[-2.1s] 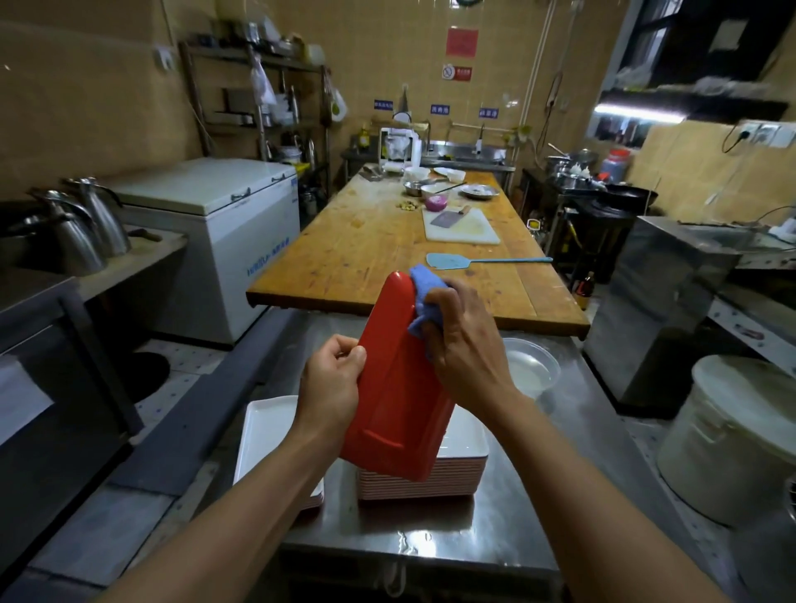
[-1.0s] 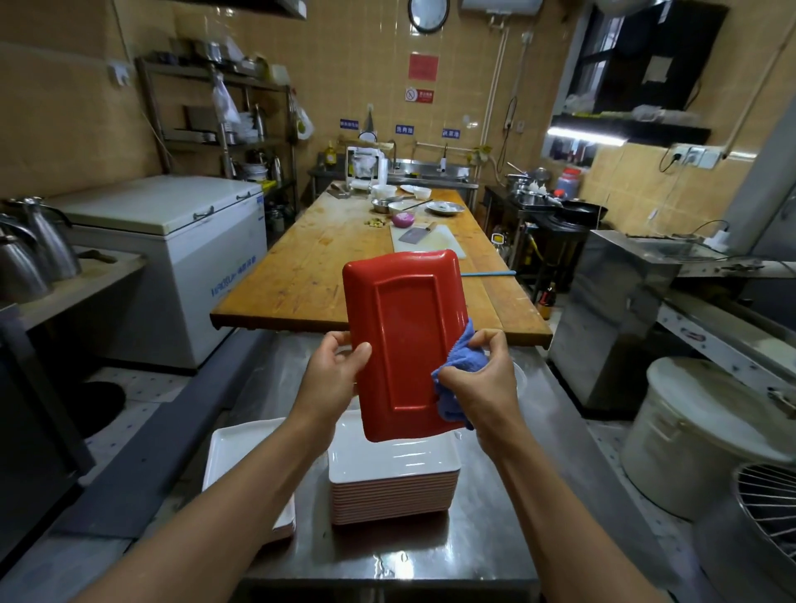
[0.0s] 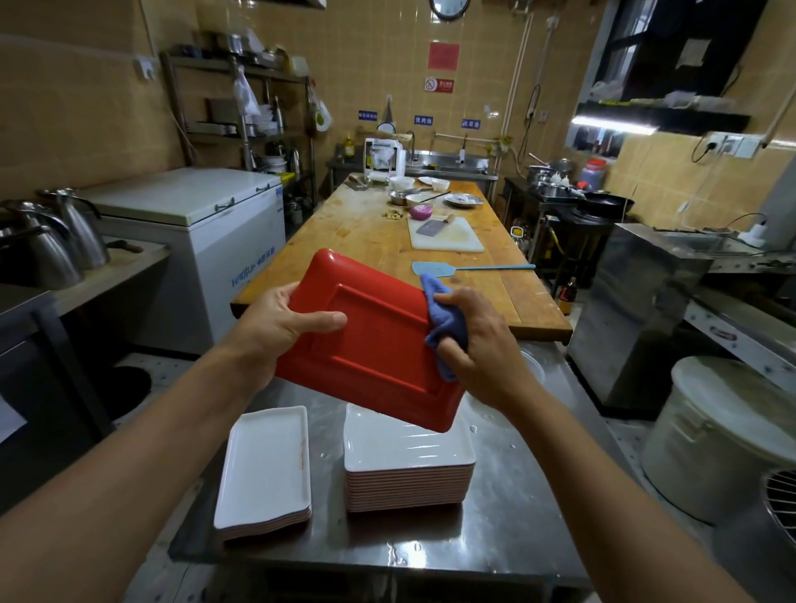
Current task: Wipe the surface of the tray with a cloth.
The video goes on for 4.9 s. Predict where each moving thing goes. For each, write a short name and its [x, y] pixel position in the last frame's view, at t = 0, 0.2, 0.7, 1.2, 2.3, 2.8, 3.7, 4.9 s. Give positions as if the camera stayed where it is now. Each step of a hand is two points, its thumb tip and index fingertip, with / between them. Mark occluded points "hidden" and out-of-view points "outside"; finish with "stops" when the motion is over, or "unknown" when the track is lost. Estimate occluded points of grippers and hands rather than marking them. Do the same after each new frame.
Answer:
blue cloth: [444, 323] [447, 319] [403, 338] [358, 347] [369, 405] [382, 420] [392, 415] [440, 412]
red and white rectangular tray: [376, 341] [369, 341] [367, 330] [338, 341] [262, 441] [266, 471] [265, 457] [266, 457]
left hand: [345, 319]/[344, 291] [334, 321]/[328, 298] [346, 315]/[332, 308] [307, 325]/[291, 327] [253, 481]/[259, 470] [246, 554]/[258, 535] [313, 465]/[291, 463] [339, 455]/[345, 432]
right hand: [444, 338]/[440, 306] [444, 335]/[437, 304] [385, 365]/[397, 333] [369, 389]/[357, 334] [369, 415]/[370, 378] [381, 430]/[379, 399] [390, 424]/[388, 398] [441, 421]/[438, 425]

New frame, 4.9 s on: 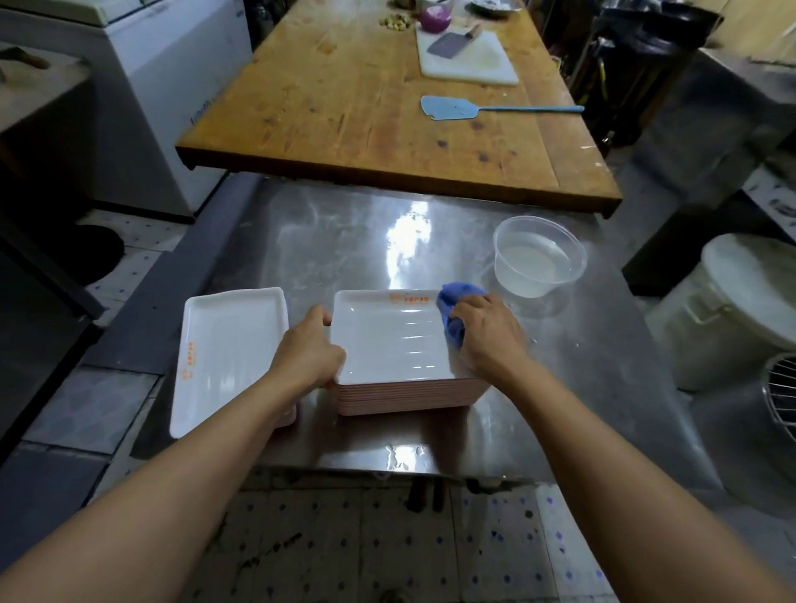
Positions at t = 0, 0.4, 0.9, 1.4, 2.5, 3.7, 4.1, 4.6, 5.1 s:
blue cloth: [456, 307] [458, 354] [355, 351] [358, 324] [497, 346] [543, 218] [422, 140] [503, 190] [496, 260]
red and white rectangular tray: [405, 336] [405, 336] [405, 336] [405, 336] [422, 341] [447, 295] [376, 328] [391, 323] [437, 231]
left hand: [327, 357]/[333, 329] [330, 353]/[333, 328] [332, 347]/[339, 325] [334, 345]/[336, 324] [387, 350]/[373, 320] [384, 241]/[384, 255] [314, 224]/[330, 241] [299, 245]/[320, 258] [299, 198]/[331, 200]
right hand: [458, 320]/[453, 323] [476, 380]/[470, 395] [377, 366]/[354, 346] [379, 337]/[361, 315] [517, 358]/[505, 331] [554, 251]/[547, 202] [428, 221]/[418, 101] [507, 209]/[502, 163] [468, 289]/[513, 248]

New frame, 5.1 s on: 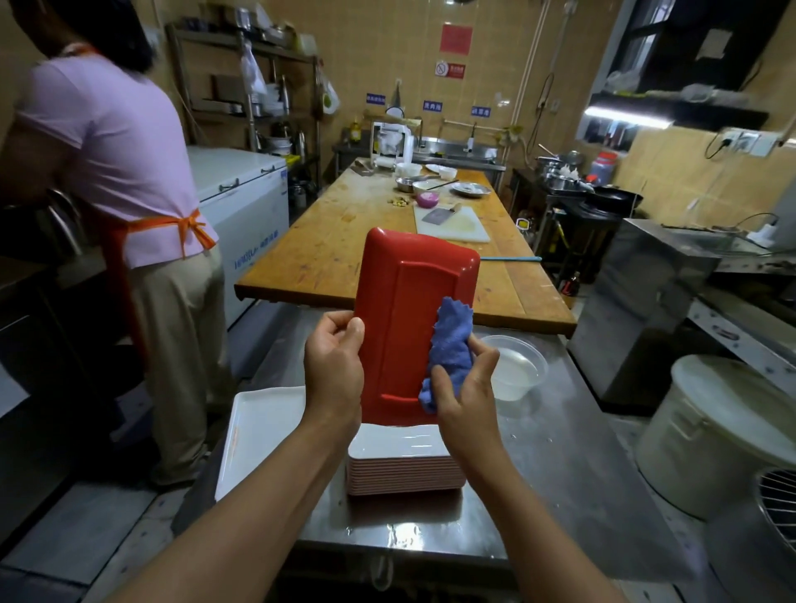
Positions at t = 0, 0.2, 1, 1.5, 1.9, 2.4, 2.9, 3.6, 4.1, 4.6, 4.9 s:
blue cloth: [449, 348] [460, 341] [464, 325] [459, 334] [468, 337] [407, 349] [434, 318] [391, 358] [357, 365] [358, 391] [366, 396]
red and white rectangular tray: [412, 327] [412, 334] [416, 344] [400, 351] [412, 342] [420, 339] [379, 342] [332, 363] [267, 374] [257, 438] [259, 452]
left hand: [349, 316]/[365, 317] [358, 322]/[373, 321] [417, 309]/[411, 282] [382, 314]/[373, 296] [386, 318]/[377, 311] [389, 311]/[377, 314] [354, 316]/[336, 314] [301, 343]/[281, 344] [260, 387]/[238, 382] [251, 463]/[258, 468] [257, 504]/[262, 497]
right hand: [436, 365]/[456, 342] [447, 358]/[476, 329] [457, 339]/[470, 302] [472, 350]/[469, 318] [474, 371]/[469, 332] [400, 382]/[407, 337] [439, 334]/[445, 302] [396, 381]/[400, 342] [363, 366]/[356, 343] [361, 389]/[353, 377] [369, 391]/[364, 377]

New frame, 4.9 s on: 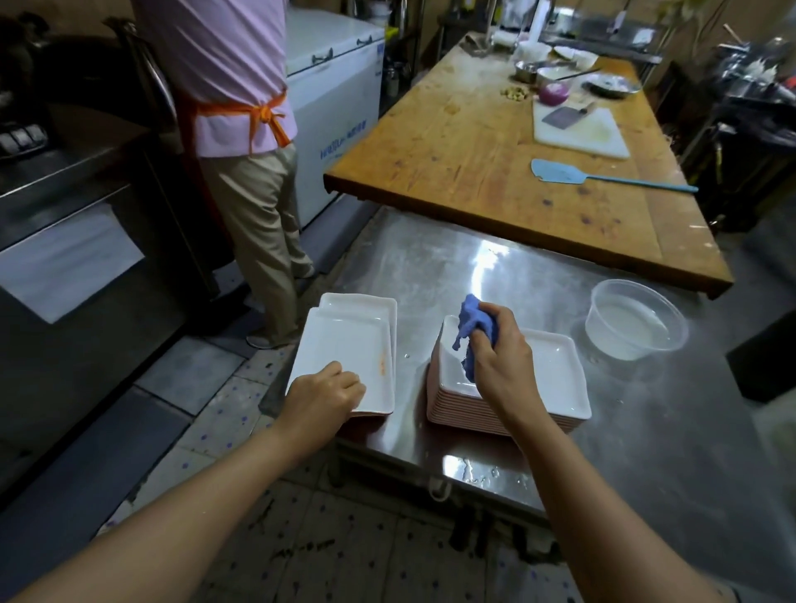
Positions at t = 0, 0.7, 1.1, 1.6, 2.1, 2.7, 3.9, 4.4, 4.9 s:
blue cloth: [475, 329] [498, 337] [476, 347] [454, 334] [544, 347] [516, 387] [489, 390] [565, 399] [632, 413]
red and white rectangular tray: [345, 361] [352, 345] stops
left hand: [339, 411]/[347, 407] [395, 387]/[373, 371] [446, 356]/[435, 331] [440, 364]/[440, 335] [435, 368]/[439, 343] [436, 365]/[439, 343] [435, 360]/[441, 338] [435, 356]/[431, 336] [524, 392]/[520, 394]
right hand: [480, 325]/[475, 306] [502, 335]/[500, 318] [472, 361]/[477, 326] [455, 351]/[448, 328] [551, 351]/[545, 344] [512, 396]/[499, 387] [514, 407]/[495, 383] [594, 409]/[577, 391] [653, 418]/[644, 414]

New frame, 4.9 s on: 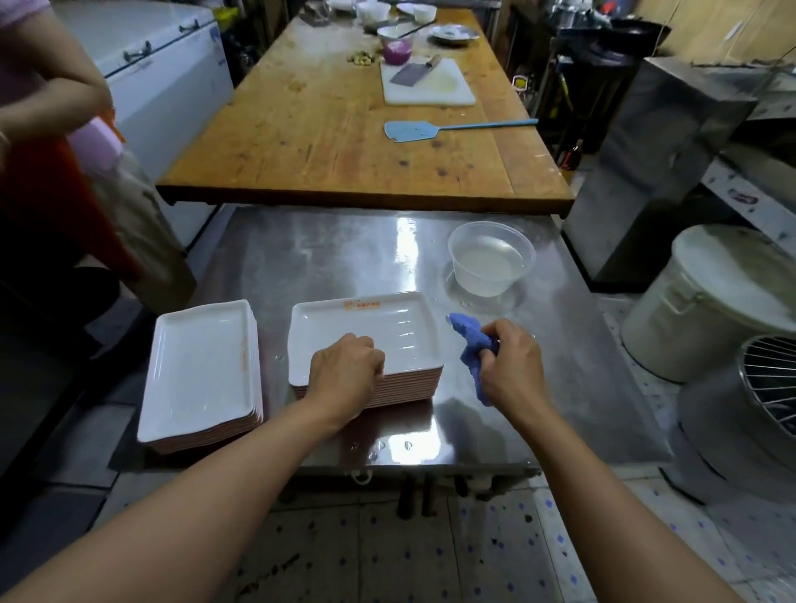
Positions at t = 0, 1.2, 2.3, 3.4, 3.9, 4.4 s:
blue cloth: [474, 348] [327, 164] [409, 245] [344, 160] [426, 211] [317, 251]
red and white rectangular tray: [363, 337] [287, 283] [337, 212] [323, 255] [303, 227] [331, 230]
left hand: [378, 360]/[378, 363] [256, 219]/[257, 233] [232, 180]/[254, 173] [274, 194]/[268, 139] [245, 194]/[236, 159] [267, 187]/[274, 197]
right hand: [491, 347]/[483, 346] [337, 188]/[321, 117] [389, 239]/[424, 179] [361, 199]/[341, 124] [416, 237]/[404, 149] [307, 306]/[304, 231]

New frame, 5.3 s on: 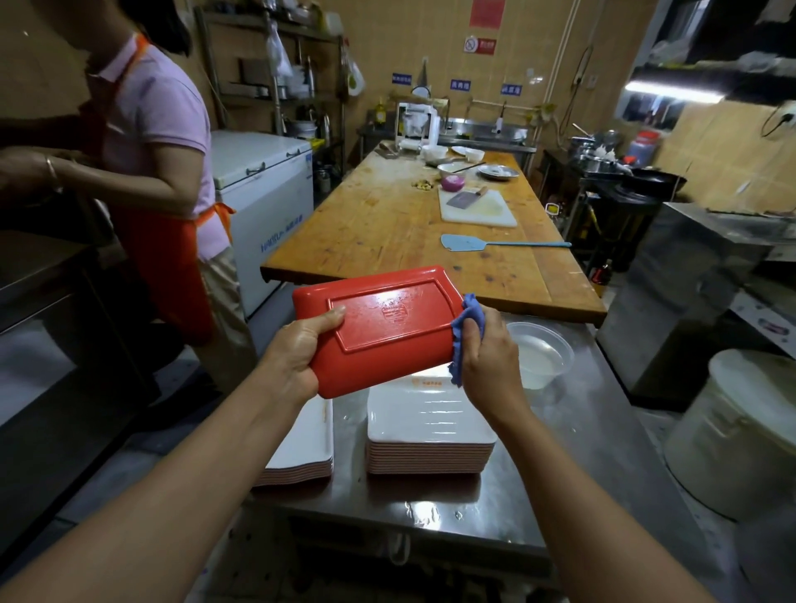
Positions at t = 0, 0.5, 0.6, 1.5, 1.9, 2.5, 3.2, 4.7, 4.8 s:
blue cloth: [466, 333] [428, 359] [411, 365] [401, 403] [408, 404] [440, 390] [448, 381] [455, 416] [454, 392]
red and white rectangular tray: [382, 328] [316, 346] [309, 350] [291, 428] [289, 414] stops
left hand: [353, 314]/[350, 309] [304, 338]/[294, 333] [304, 362]/[297, 357] [277, 510]/[286, 487] [316, 470]/[294, 439] [376, 406]/[360, 389] [367, 418]/[374, 404] [366, 411]/[377, 397] [366, 410]/[376, 395]
right hand: [470, 318]/[458, 308] [429, 343]/[430, 345] [415, 350]/[416, 352] [400, 384]/[405, 383] [406, 387]/[408, 383] [439, 397]/[445, 385] [450, 395]/[450, 393] [466, 419]/[465, 411] [465, 405]/[462, 394]

